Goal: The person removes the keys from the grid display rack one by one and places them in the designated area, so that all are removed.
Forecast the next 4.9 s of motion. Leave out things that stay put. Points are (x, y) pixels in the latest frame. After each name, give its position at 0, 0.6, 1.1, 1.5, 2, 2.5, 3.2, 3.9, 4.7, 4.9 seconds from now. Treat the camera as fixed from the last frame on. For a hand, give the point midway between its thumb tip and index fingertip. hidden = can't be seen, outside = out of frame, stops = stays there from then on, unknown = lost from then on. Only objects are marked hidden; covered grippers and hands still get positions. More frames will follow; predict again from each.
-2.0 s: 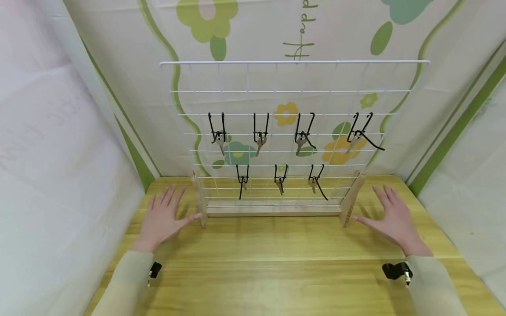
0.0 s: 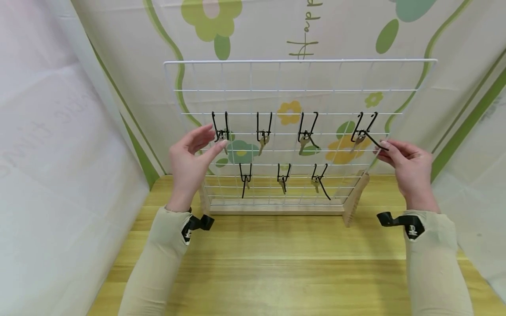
silver key: (224, 145) (223, 144) (223, 144) (220, 147) (216, 151) (207, 174) (221, 211) (223, 240) stops
left hand: (217, 134) (220, 135) (219, 136) (215, 137) (210, 141) (200, 165) (214, 205) (223, 231) stops

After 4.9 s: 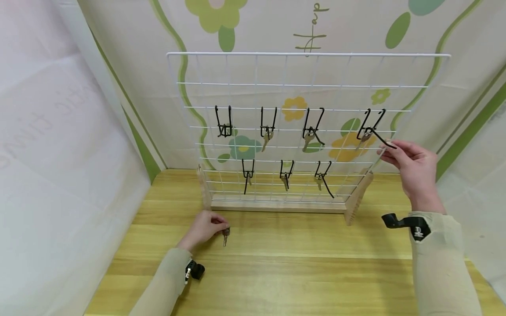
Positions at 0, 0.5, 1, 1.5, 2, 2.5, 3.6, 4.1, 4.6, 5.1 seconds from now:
left hand: (227, 227) (230, 230) (231, 233) (230, 234) (222, 209) (243, 172) (267, 134) stops

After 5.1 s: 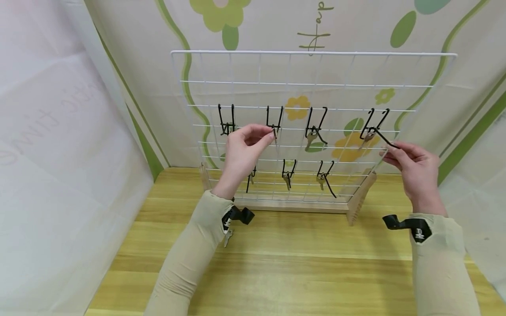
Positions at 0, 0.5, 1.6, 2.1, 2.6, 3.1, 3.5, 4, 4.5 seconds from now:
silver key: (274, 139) (272, 143) (261, 198) (256, 223) (250, 236) stops
left hand: (273, 133) (272, 132) (260, 190) (256, 216) (249, 228) (249, 231) (248, 230) (249, 229) (258, 217)

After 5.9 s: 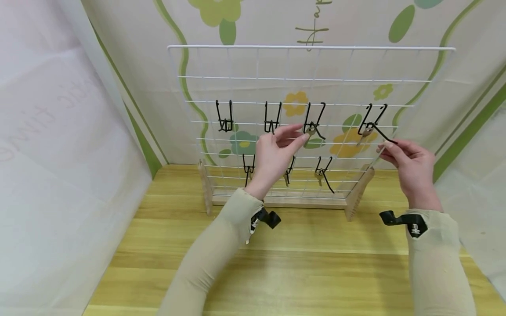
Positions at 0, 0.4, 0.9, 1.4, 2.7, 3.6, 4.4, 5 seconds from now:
silver key: (309, 134) (311, 134) (313, 132) (315, 133) (321, 144) (306, 188) (273, 223) (268, 232)
left hand: (306, 130) (309, 128) (314, 131) (316, 130) (322, 142) (303, 186) (272, 220) (267, 228)

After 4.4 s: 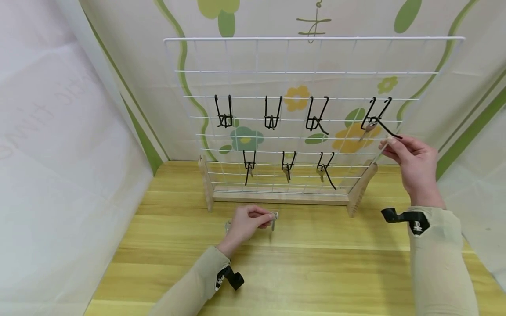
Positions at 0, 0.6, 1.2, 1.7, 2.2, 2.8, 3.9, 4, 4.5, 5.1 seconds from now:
silver key: (274, 220) (269, 229) (268, 230) (268, 230) (269, 231) (269, 236) (269, 236) (269, 236) hidden hidden
silver key: (368, 129) (368, 129) (368, 129) (368, 129) (368, 129) (368, 129) (368, 129) (368, 129) (372, 129) (378, 130)
left hand: (273, 217) (269, 225) (267, 227) (267, 227) (267, 226) (282, 200) (364, 133) (365, 133) (378, 131) (383, 131)

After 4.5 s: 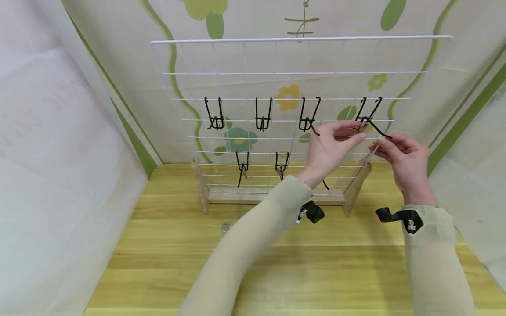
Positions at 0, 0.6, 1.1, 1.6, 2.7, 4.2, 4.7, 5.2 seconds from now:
silver key: (363, 127) (369, 128) (372, 131) (386, 136) (330, 196) (281, 231) stops
left hand: (368, 129) (373, 129) (376, 133) (388, 140) (332, 199) (282, 230) (283, 230) (279, 221)

